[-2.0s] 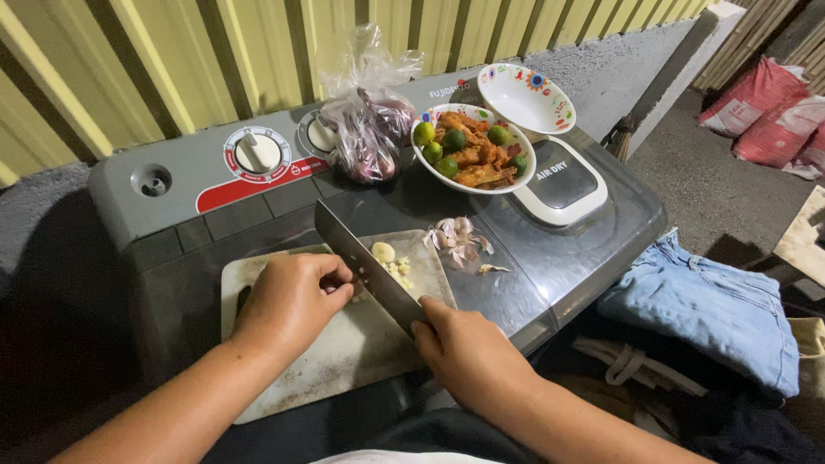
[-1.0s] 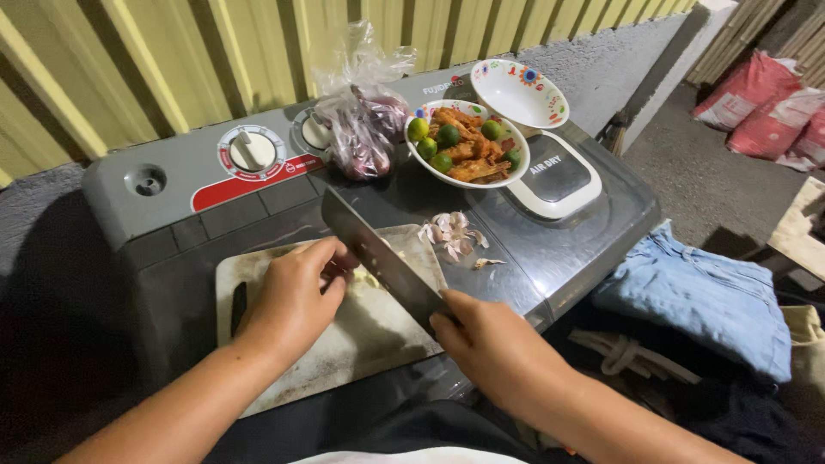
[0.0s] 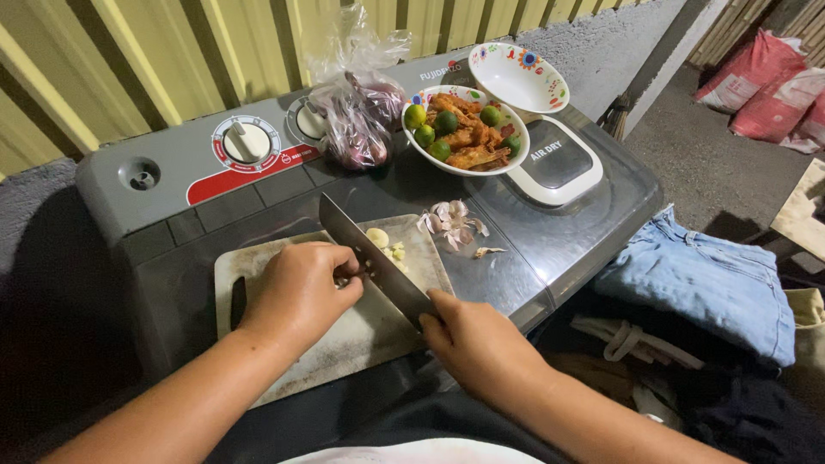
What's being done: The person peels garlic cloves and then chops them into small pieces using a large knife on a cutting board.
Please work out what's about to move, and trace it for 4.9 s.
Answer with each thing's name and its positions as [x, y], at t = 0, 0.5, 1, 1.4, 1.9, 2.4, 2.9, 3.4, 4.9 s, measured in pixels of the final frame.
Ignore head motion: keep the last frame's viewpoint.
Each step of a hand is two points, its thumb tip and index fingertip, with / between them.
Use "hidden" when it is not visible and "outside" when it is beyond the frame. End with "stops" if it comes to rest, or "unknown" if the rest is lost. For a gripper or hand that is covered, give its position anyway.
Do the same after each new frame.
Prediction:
cleaver with orange handle: [387, 271] [386, 265] [403, 246] [425, 241] [372, 297] [376, 287] [383, 273] [402, 259] [391, 268]
small piece of peeled garlic: [362, 276] [359, 274] [356, 272] [366, 272] [275, 219] [276, 212] [298, 204] [356, 264] hidden
left hand: [357, 281]/[351, 273] [352, 283]/[347, 274] [365, 289]/[358, 267] [384, 288]/[379, 270] [272, 225]/[274, 222] [271, 213]/[271, 213] [295, 204]/[294, 205] [353, 269]/[352, 260] [352, 274]/[359, 268]
right hand: [421, 319]/[431, 314] [424, 317]/[437, 317] [442, 304]/[458, 314] [459, 302]/[472, 314] [419, 349]/[433, 341] [434, 335]/[432, 327] [439, 323]/[437, 308] [438, 307]/[452, 315] [437, 321]/[440, 303]

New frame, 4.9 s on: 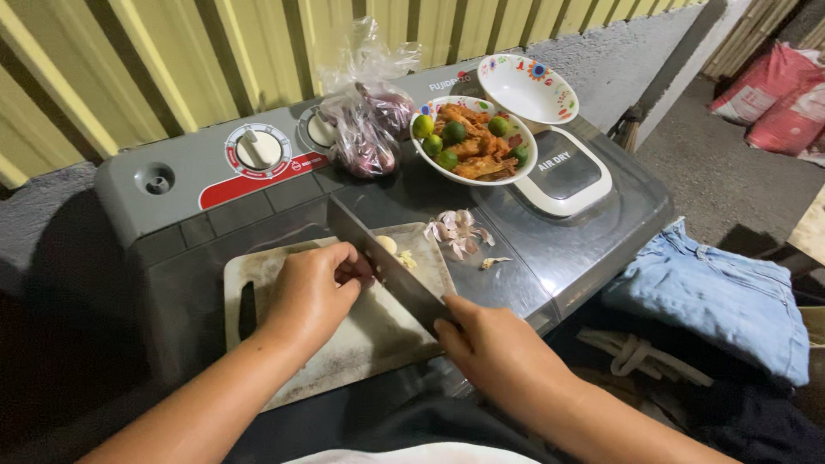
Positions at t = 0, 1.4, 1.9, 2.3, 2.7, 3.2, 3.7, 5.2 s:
cleaver with orange handle: [396, 275] [425, 264] [435, 260] [442, 268] [446, 265] [446, 296] [448, 301] [388, 317]
left hand: [358, 280]/[364, 274] [427, 309]/[380, 232] [424, 299]/[389, 231] [388, 260]/[384, 254] [379, 278]/[389, 250] [426, 269]/[400, 281] [445, 265]/[413, 287] [387, 240]/[379, 222]
right hand: [441, 328]/[444, 310] [451, 307]/[444, 326] [456, 296]/[451, 323] [473, 308]/[470, 332] [477, 312]/[485, 325] [475, 331]/[485, 295] [467, 333]/[474, 291] [443, 363]/[444, 324]

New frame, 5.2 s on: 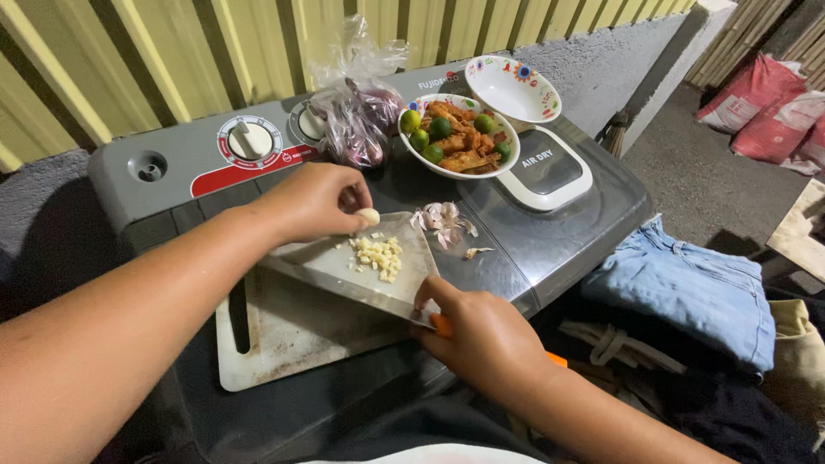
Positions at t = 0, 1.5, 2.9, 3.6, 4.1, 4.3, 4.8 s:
cleaver with orange handle: [367, 295] [360, 255] [351, 255] [350, 251] [366, 249] [369, 254] [362, 243]
whole peeled garlic clove: [367, 218] [347, 269] [341, 269] [344, 269] [353, 267] [353, 270] [349, 264]
left hand: [369, 225]/[362, 208] [336, 271]/[340, 256] [330, 272]/[331, 262] [333, 271]/[335, 261] [336, 271]/[339, 261] [335, 271]/[337, 261] [329, 271]/[331, 258]
right hand: [419, 338]/[421, 302] [395, 295]/[398, 282] [384, 295]/[393, 288] [385, 293]/[394, 290] [403, 289]/[410, 289] [406, 295]/[413, 301] [400, 290]/[408, 292]

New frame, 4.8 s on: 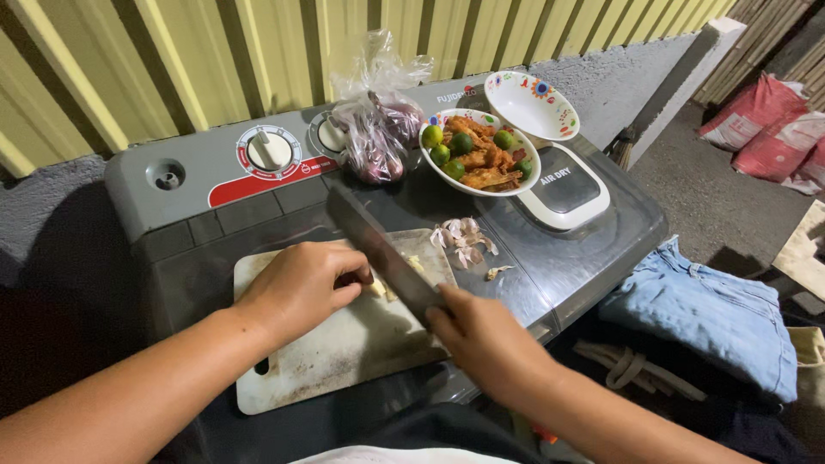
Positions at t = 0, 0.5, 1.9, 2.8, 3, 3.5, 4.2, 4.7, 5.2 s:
cleaver with orange handle: [393, 264] [416, 264] [424, 274] [407, 290] [397, 286] [394, 281] [417, 275] [401, 275] [402, 283]
left hand: [359, 292]/[360, 278] [371, 306]/[383, 278] [398, 318]/[393, 279] [375, 296]/[375, 283] [374, 300]/[375, 286] [375, 303]/[376, 287] [391, 316]/[379, 291] [381, 306]/[377, 285] [375, 303]/[375, 289]
right hand: [432, 315]/[438, 316] [452, 317]/[458, 333] [455, 323]/[465, 339] [448, 341]/[450, 331] [437, 339]/[448, 334] [435, 332]/[442, 323] [456, 322]/[459, 307] [441, 324]/[444, 316] [450, 336]/[452, 323]

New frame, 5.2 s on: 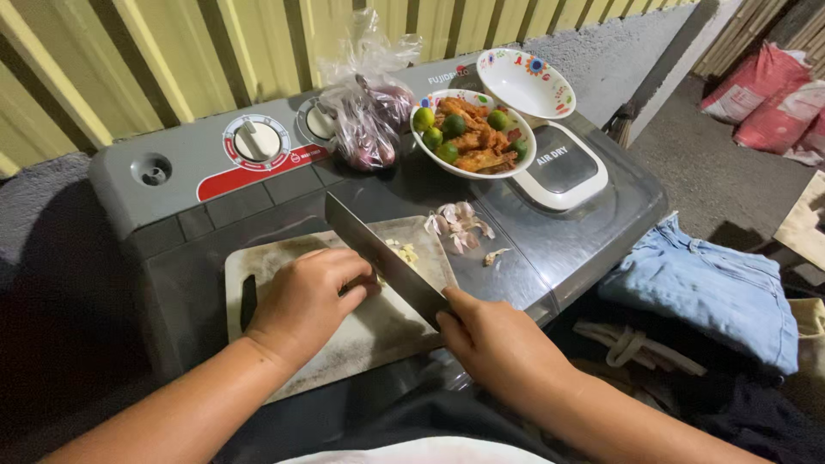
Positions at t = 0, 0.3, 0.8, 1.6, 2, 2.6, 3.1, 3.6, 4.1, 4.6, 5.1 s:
cleaver with orange handle: [393, 269] [391, 268] [389, 272] [391, 272] [381, 264] [386, 275] [395, 270] [380, 269] [375, 266] [378, 276] [376, 274]
left hand: [366, 291]/[365, 277] [370, 291]/[369, 277] [372, 295]/[371, 281] [360, 296]/[362, 274] [353, 293]/[356, 277] [357, 295]/[354, 282] [358, 296]/[359, 285] [352, 292]/[350, 280] [345, 293]/[349, 280] [339, 293]/[344, 279] [338, 294]/[341, 283]
right hand: [443, 321]/[445, 309] [431, 321]/[438, 311] [429, 323]/[438, 313] [432, 319]/[436, 304] [428, 315]/[429, 302] [433, 326]/[435, 312] [438, 320]/[440, 295] [426, 319]/[428, 299] [419, 315]/[423, 301] [429, 327]/[433, 319] [426, 325]/[430, 317]

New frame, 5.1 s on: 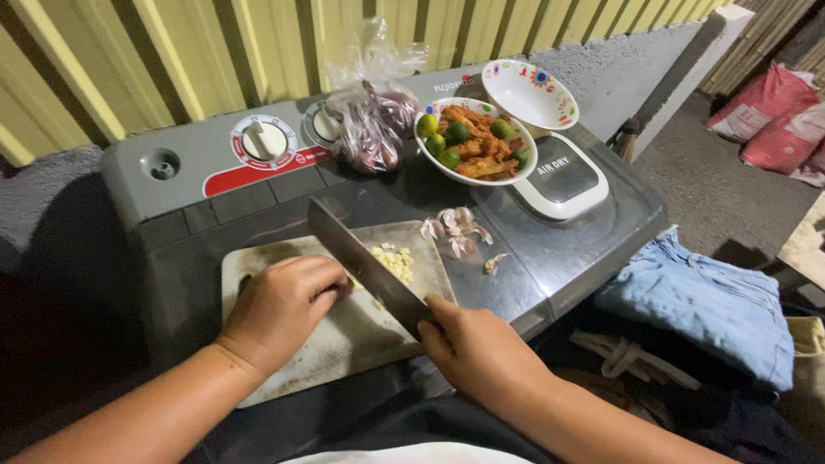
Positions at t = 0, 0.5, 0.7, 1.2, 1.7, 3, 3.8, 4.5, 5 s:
cleaver with orange handle: [375, 276] [369, 282] [365, 283] [365, 284] [396, 277] [407, 256] [449, 277] [445, 273] [452, 320]
pile of chopped garlic: [392, 263] [392, 263] [392, 263] [392, 263] [392, 263] [380, 283] [407, 285] stops
left hand: [336, 294]/[340, 283] [334, 298]/[340, 288] [335, 302]/[341, 290] [336, 299]/[340, 287] [365, 281]/[356, 254] [350, 275]/[357, 262] [351, 274]/[355, 256] [386, 287]/[378, 226] [436, 337]/[447, 285]
right hand: [422, 329]/[427, 321] [419, 336]/[430, 329] [408, 333]/[420, 331] [408, 334]/[414, 327] [434, 328]/[438, 307] [442, 308]/[454, 323] [486, 316]/[492, 346] [490, 334]/[499, 311] [491, 362]/[498, 292]

